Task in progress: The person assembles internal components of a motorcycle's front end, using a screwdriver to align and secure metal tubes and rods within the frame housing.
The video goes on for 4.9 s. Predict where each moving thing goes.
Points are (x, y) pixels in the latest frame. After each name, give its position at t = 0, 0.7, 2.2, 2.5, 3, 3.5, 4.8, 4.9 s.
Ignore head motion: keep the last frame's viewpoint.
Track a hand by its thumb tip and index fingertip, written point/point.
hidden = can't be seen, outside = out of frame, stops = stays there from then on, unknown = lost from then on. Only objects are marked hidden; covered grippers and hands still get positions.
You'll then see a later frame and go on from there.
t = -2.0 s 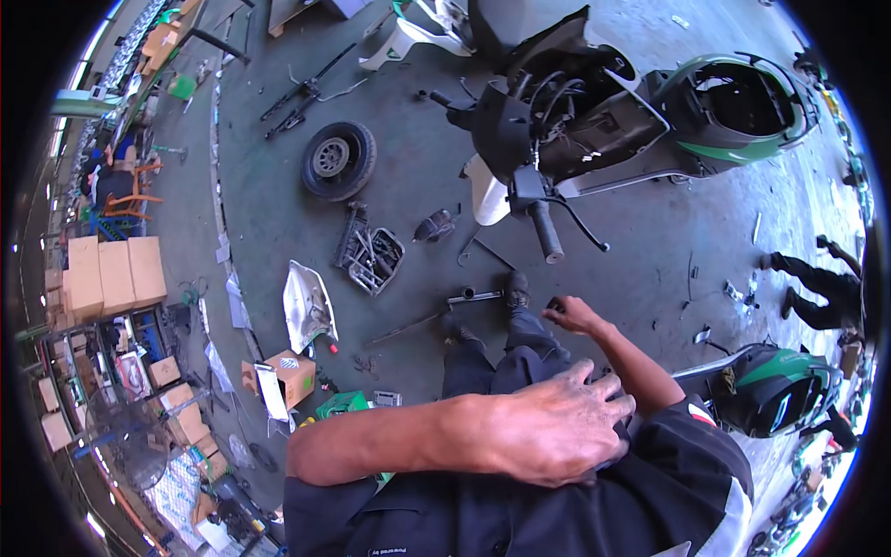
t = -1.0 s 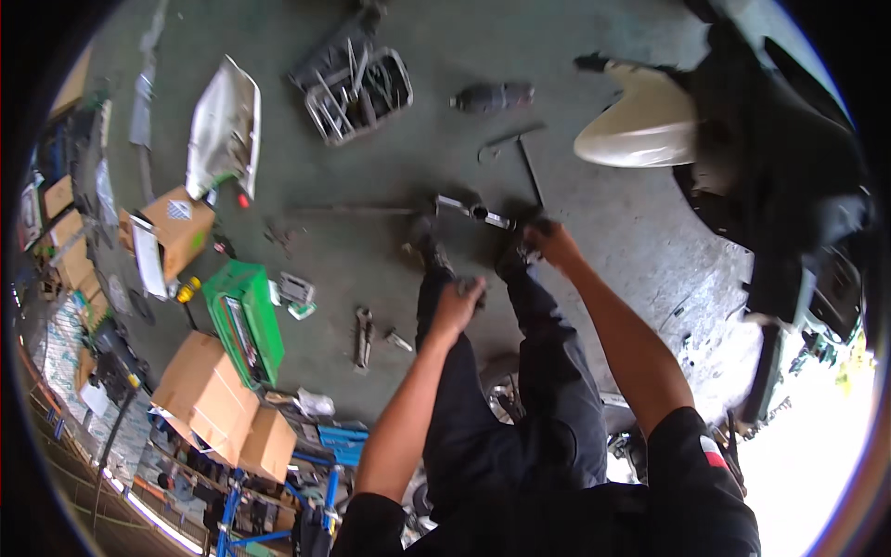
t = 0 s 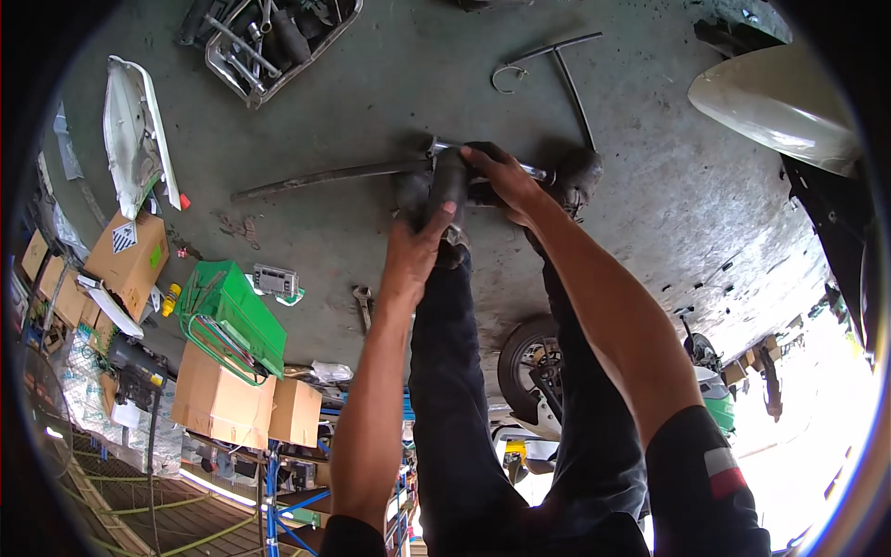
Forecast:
cordless impact wrench: hidden hidden (532, 8) (559, 9) (601, 293) outside hidden hidden
long steel socket with stepped end: (448, 181) (443, 133) (357, 95) (356, 94) (339, 108) stops
long steel socket: hidden hidden (403, 106) (411, 103) (451, 170) outside hidden hidden
left hand: (451, 205)/(438, 212) (440, 154)/(418, 158) (423, 127)/(392, 119) (423, 125)/(397, 119) (461, 202)/(459, 178) outside unknown
right hand: (463, 148)/(460, 153) (498, 151)/(482, 164) (559, 16)/outside (574, 51)/(610, 17) (593, 345)/(635, 298) outside/(602, 551) outside/(780, 542) unknown

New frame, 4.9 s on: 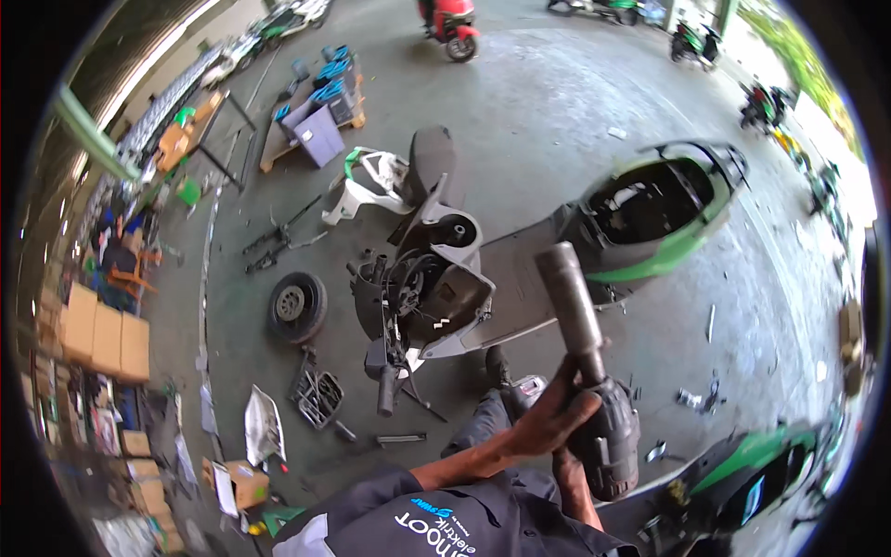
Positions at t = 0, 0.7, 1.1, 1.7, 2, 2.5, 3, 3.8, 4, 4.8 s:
cordless impact wrench: (603, 436) (563, 262) (519, 199) (523, 206) (517, 206) (518, 203) (523, 202) stops
long steel socket: (569, 297) (487, 246) (456, 239) stops
left hand: (591, 399)/(592, 347) (506, 242)/(523, 240) (469, 231)/(495, 221) (463, 238)/(477, 225) (462, 245)/(494, 234) (466, 244)/(507, 238) (458, 238)/(486, 226) (454, 241)/(479, 227) (457, 240)/(480, 227) (455, 231)/(478, 217)
right hand: (575, 420)/(595, 393) (574, 303)/(565, 285) (531, 222)/(519, 207) (532, 225)/(521, 212) (525, 224)/(514, 214) (529, 227)/(523, 220) (534, 225)/(533, 220) (531, 223)/(527, 218) (535, 228)/(537, 225) (534, 226)/(535, 223)

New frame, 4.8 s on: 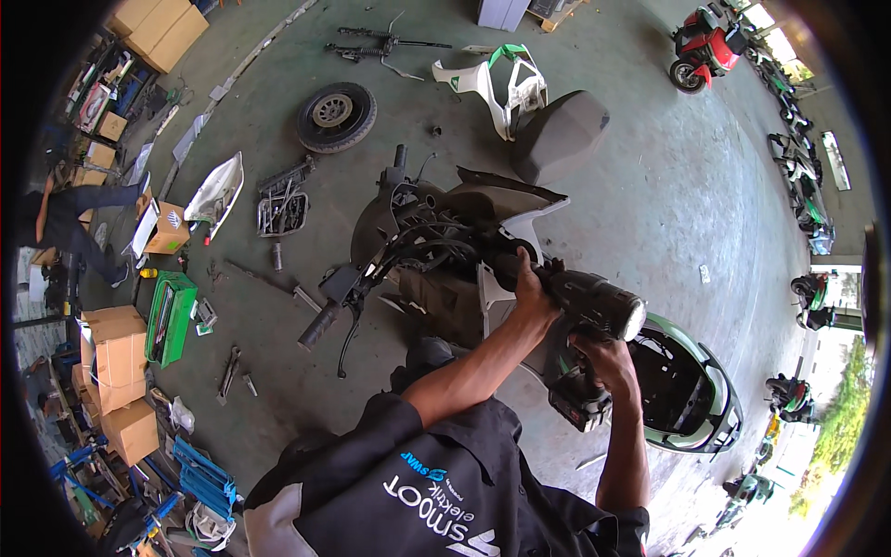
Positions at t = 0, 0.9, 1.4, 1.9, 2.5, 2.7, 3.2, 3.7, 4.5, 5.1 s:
cordless impact wrench: (596, 306) (619, 370) (525, 416) (480, 421) (393, 452) (369, 472) (337, 448) (292, 404) (244, 350) (292, 284)
long steel socket: (503, 265) (568, 277) (532, 324) (426, 377) (321, 439) (297, 458) (269, 430) (226, 371) (207, 307) (259, 250)
left hand: (516, 246)/(547, 259) (584, 278)/(591, 298) (550, 384)/(512, 343) (475, 404)/(429, 392) (365, 446)/(341, 449) (337, 458)/(320, 461) (305, 433)/(290, 433) (263, 383)/(243, 381) (233, 325)/(212, 320) (284, 262)/(265, 260)
right hand: (573, 339)/(577, 331) (589, 393)/(594, 374) (536, 437)/(539, 405) (530, 245)/(527, 231) (535, 223)/(529, 210) (527, 228)/(526, 216) (538, 246)/(543, 234) (554, 270)/(554, 258) (369, 374)/(369, 362) (293, 348)/(297, 355)

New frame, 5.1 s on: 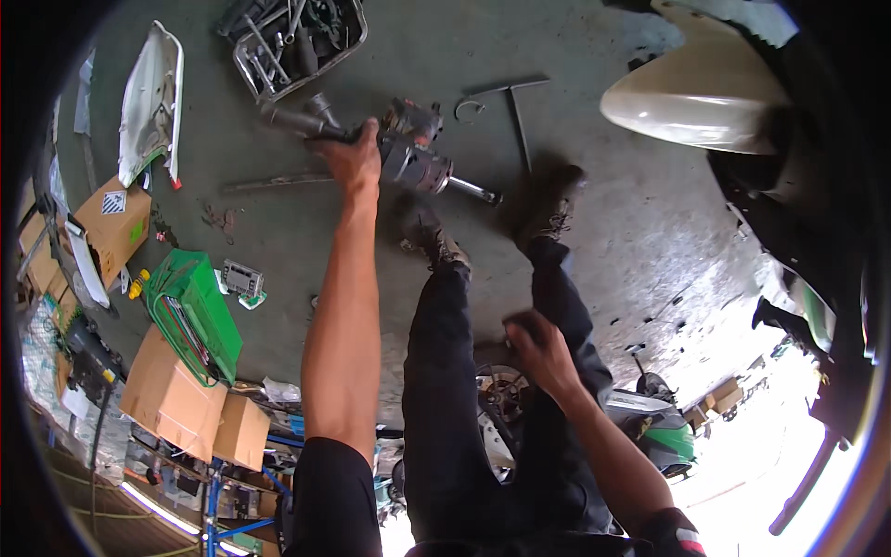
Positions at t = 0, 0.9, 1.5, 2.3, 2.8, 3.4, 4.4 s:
cordless impact wrench: (406, 157) (417, 141) (412, 146) (393, 151) (411, 148) (432, 136) hidden
long steel socket with stepped end: (322, 110) (322, 110) (320, 110) (319, 111) (334, 122) (512, 278) (807, 394)
long steel socket: (294, 123) (321, 87) (306, 86) (355, 122) (355, 122) (355, 122) hidden
left hand: (373, 120)/(317, 135) (407, 111)/(364, 121) (314, 87)/(336, 96) (332, 106)/(323, 119) (352, 134)/(342, 138) (506, 326)/(499, 322) unknown
right hand: (510, 328)/(511, 325) (499, 209)/(505, 183) (438, 190)/(442, 136) (428, 188)/(433, 133) (430, 189)/(442, 139) (522, 309)/(514, 302) (796, 414)/(792, 390)

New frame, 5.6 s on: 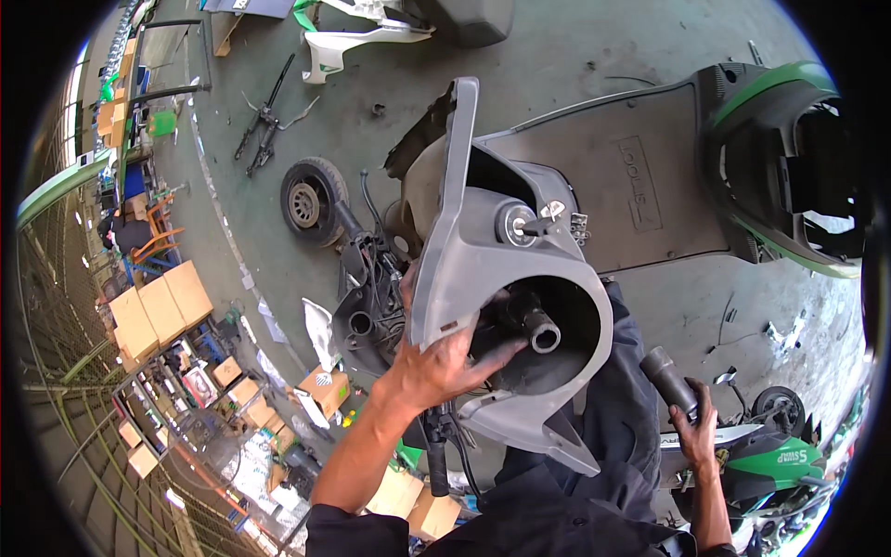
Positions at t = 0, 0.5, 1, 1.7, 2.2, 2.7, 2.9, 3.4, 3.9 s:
long steel socket with stepped end: (670, 382) (705, 356) (703, 355) (627, 245) (605, 226) hidden hidden hidden hidden
left hand: (502, 345)/(492, 286) (516, 366)/(497, 300) (537, 364)/(520, 298) (539, 360)/(515, 284) (532, 347)/(502, 294) (544, 351)/(501, 286) (499, 367)/(443, 333) (488, 451)/(457, 447) (441, 485)/(427, 478)
right hand: (674, 408)/(689, 383) (714, 378)/(723, 357) (711, 375)/(720, 353) (627, 258)/(643, 239) (606, 237)/(626, 229) (629, 208)/(623, 212) (628, 226)/(626, 229) (672, 256)/(672, 255) (692, 278)/(692, 269)

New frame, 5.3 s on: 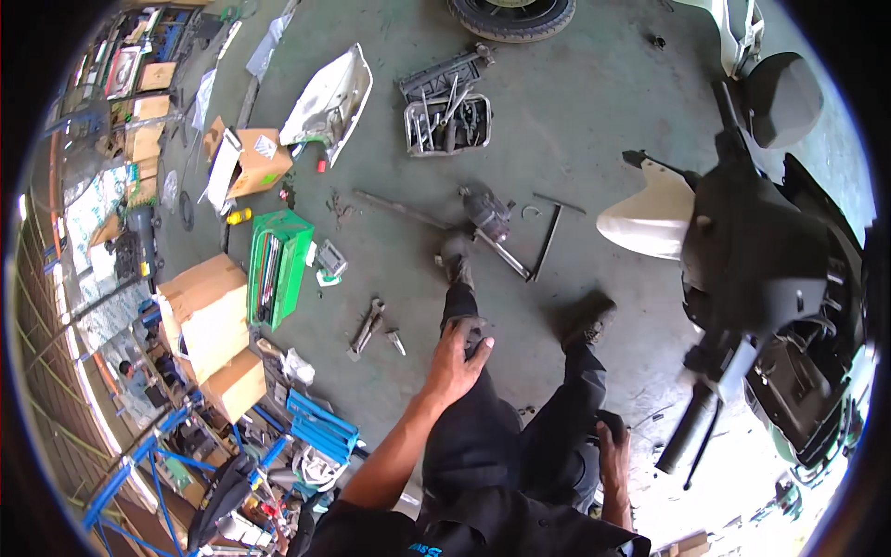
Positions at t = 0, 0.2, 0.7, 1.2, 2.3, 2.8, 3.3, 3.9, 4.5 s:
black-handled screwdriver: hidden hidden hidden hidden hidden (414, 238) (440, 292) (446, 286) (448, 291)
left hand: (492, 343)/(483, 325) (452, 248)/(443, 242) (451, 144)/(434, 140) (440, 145)/(421, 139) (449, 151)/(427, 140) (428, 263)/(410, 261) (452, 310)/(443, 309) (456, 302)/(451, 307) (465, 304)/(463, 308)
right hand: (604, 423)/(601, 419) (537, 386)/(535, 382) (534, 310)/(517, 313) (527, 307)/(510, 312) (530, 311)/(515, 319) (547, 321)/(536, 324) (544, 339)/(536, 341) (539, 340)/(534, 344) (561, 346)/(555, 350)

